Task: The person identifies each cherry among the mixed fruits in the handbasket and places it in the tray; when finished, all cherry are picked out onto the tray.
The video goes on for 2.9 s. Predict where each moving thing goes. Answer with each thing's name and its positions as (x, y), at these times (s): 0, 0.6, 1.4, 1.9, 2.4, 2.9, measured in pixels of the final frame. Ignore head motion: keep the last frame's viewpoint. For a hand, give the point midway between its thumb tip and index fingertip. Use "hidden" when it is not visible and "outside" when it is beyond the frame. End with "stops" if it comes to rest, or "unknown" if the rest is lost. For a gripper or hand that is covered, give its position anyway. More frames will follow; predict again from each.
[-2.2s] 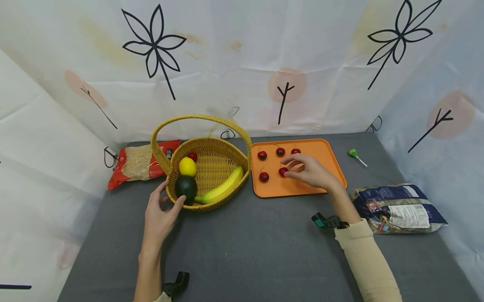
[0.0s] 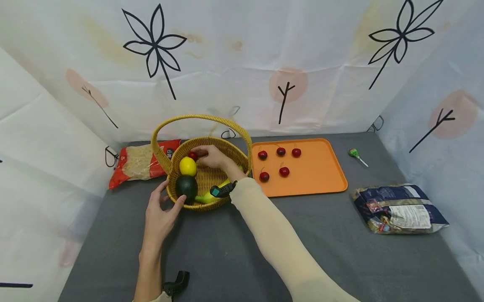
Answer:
red cherry: (193, 156) (193, 159) (200, 156) (212, 162) (267, 171) (301, 171)
right hand: (192, 156) (191, 160) (194, 157) (205, 166) (261, 176) (298, 171)

